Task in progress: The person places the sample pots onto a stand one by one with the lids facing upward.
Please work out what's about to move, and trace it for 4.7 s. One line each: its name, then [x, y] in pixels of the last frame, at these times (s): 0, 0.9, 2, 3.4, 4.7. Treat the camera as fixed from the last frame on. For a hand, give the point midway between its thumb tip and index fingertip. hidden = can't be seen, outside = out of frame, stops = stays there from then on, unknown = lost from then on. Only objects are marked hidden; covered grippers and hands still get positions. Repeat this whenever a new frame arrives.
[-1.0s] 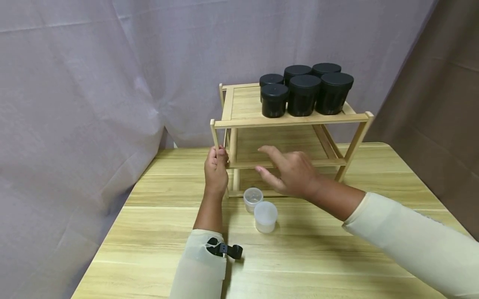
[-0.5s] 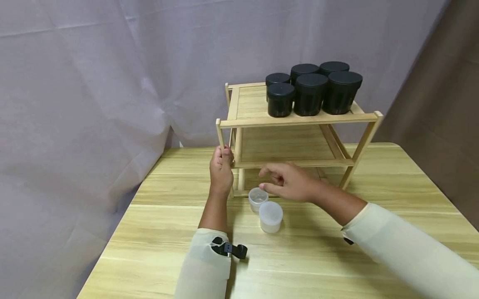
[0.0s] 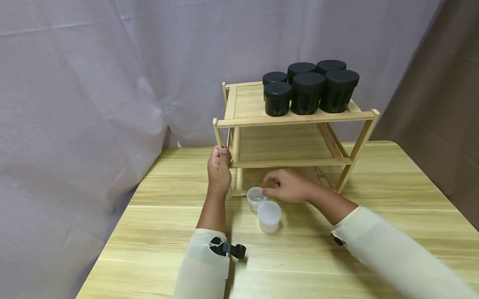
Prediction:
right hand: [270, 188] [262, 191] [264, 197] [265, 197] [261, 193]

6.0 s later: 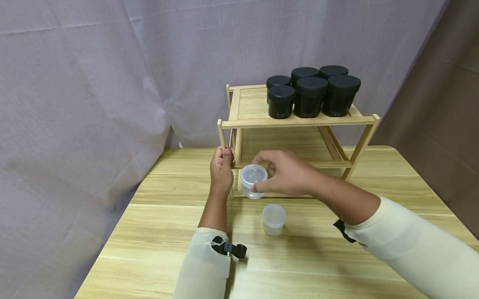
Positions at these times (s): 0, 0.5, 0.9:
translucent plastic sample pot: [254, 181] [251, 176] [250, 161]
right hand: [261, 179] [258, 171] [256, 155]

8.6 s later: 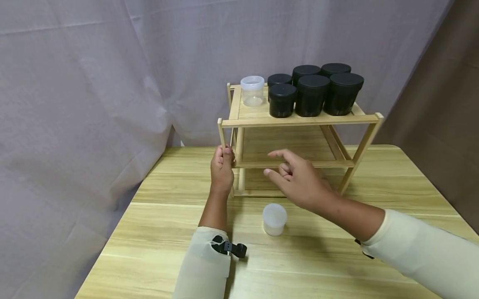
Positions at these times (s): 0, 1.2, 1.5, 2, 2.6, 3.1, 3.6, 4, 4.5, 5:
right hand: [273, 164] [283, 204] [282, 208] [281, 215] [281, 216] [283, 215] [283, 215] [284, 214] [283, 211] [286, 206]

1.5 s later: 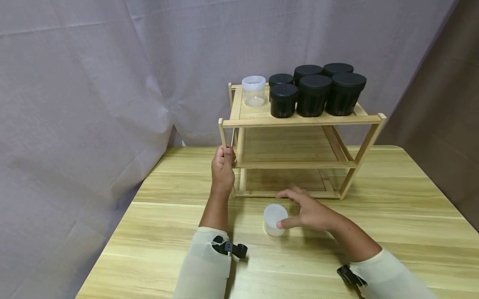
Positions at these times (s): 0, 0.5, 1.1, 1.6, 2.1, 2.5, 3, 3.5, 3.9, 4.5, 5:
translucent plastic sample pot: [275, 219] [275, 219] [275, 220] [275, 219] [275, 220] [276, 220] [276, 217] [278, 211] [280, 207] [281, 197] [278, 178]
right hand: [283, 209] [282, 216] [282, 217] [284, 216] [284, 216] [285, 215] [284, 212] [287, 206] [288, 201] [291, 189] [286, 169]

